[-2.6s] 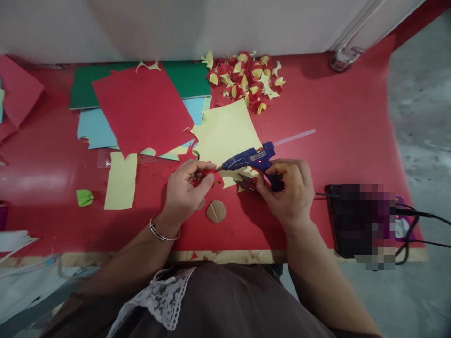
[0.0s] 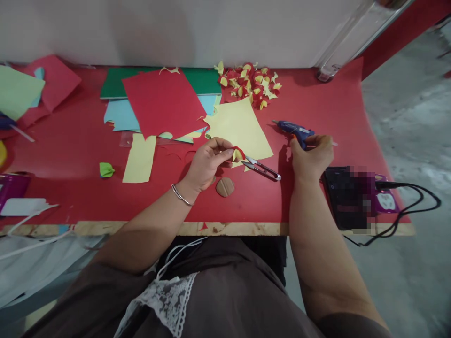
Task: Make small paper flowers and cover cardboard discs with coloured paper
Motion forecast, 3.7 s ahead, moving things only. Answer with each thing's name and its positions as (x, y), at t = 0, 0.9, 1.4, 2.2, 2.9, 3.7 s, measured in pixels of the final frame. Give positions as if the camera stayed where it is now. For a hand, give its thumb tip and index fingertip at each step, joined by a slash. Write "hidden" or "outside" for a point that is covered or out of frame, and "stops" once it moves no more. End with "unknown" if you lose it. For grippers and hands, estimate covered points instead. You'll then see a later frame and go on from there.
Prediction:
right hand: (293, 142)/(307, 142) (245, 160)/(246, 165) (245, 158)/(247, 164) (245, 159)/(249, 163) (240, 160)/(242, 161) (246, 159)/(246, 164)

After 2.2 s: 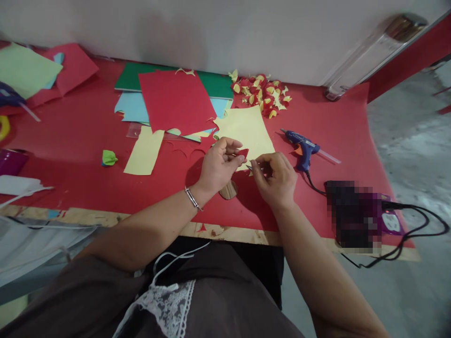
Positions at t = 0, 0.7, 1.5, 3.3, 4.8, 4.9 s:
small red and yellow paper flower: (242, 155) (249, 156) (247, 156) (178, 183) hidden hidden
small yellow paper rectangle: (144, 151) (144, 151) (144, 151) (146, 153) (221, 182) (222, 182)
left hand: (243, 157)/(239, 149) (244, 155)/(243, 151) (248, 158)/(241, 153) (149, 146)/(136, 136) (245, 170)/(243, 161) (249, 167)/(243, 163)
right hand: (253, 162)/(256, 167) (248, 162)/(249, 164) (254, 163)/(253, 167) (263, 167)/(266, 169) (260, 163)/(266, 170) (260, 164)/(264, 170)

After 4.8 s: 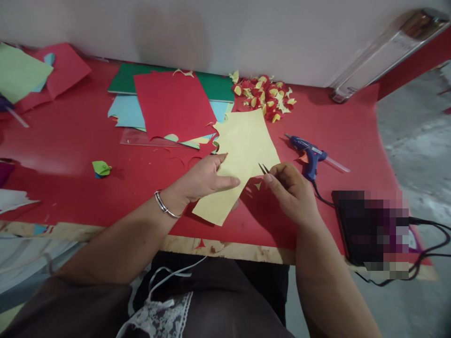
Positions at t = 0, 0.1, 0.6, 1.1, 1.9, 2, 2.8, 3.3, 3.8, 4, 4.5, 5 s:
black thread snips: (268, 175) (266, 175) (262, 177) (258, 179) (260, 179) (260, 179) (257, 181) (257, 180) (256, 180) stops
small yellow paper rectangle: (221, 195) (222, 197) (241, 186) (228, 190) (221, 196) (221, 197) (218, 202) (219, 202) (218, 201) (217, 203) (218, 205) (217, 207)
left hand: (248, 184)/(245, 171) (252, 181)/(245, 175) (260, 182)/(253, 173) (251, 175)/(244, 175) (251, 185)/(243, 182) (249, 185)/(243, 184) (249, 191)/(240, 190) (254, 185)/(245, 186) (253, 184)/(241, 188) (254, 183)/(241, 190) (257, 187)/(250, 190) (258, 189)/(251, 191)
right hand: (264, 175)/(270, 181) (263, 175)/(267, 181) (251, 184)/(253, 183) (261, 177)/(256, 185) (260, 181)/(256, 187) (259, 182)/(256, 187) (255, 184)/(252, 187) (256, 183)/(252, 187) (256, 182)/(252, 187) stops

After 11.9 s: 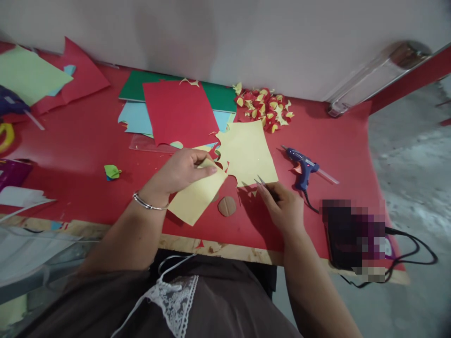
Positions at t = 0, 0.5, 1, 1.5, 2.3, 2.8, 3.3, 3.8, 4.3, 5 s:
black thread snips: (267, 189) (277, 197) (283, 198) (283, 198) (283, 198) (283, 198) (283, 198) (283, 198) hidden hidden
small yellow paper rectangle: (198, 192) (184, 175) stops
thin yellow paper sliver: hidden (238, 195) (238, 195) (242, 192) (249, 186) (247, 189) (248, 194) (245, 190) (248, 188) (245, 194)
left hand: (221, 172)/(209, 175) (198, 148)/(199, 139) (231, 181)/(232, 186) (231, 191)/(232, 190) (254, 188)/(249, 187) (257, 185)/(244, 183) (254, 191)/(246, 188) (251, 187)/(242, 179) (247, 194)/(251, 180) (243, 197)/(253, 184)
right hand: (259, 188)/(261, 193) (272, 198)/(279, 195) (243, 198)/(242, 203) (246, 197)/(245, 206) (252, 195)/(252, 203) (251, 198)/(250, 192) (253, 193)/(251, 195) (248, 199)/(242, 194) (250, 193)/(248, 195) (247, 195)/(248, 195)

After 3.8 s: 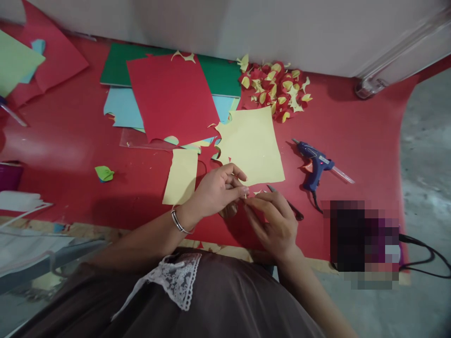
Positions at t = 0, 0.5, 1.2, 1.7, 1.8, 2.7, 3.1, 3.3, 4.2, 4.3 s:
left hand: (254, 194)/(244, 183) (248, 201)/(254, 186) (244, 204)/(256, 189) (244, 204)/(254, 190) (244, 204)/(254, 190) (247, 205)/(256, 192) (245, 206)/(253, 186) (246, 204)/(251, 185) (245, 205)/(251, 192) (245, 206)/(251, 193)
right hand: (250, 206)/(243, 202) (252, 200)/(249, 202) (249, 201)/(250, 200) (249, 201)/(255, 198) stops

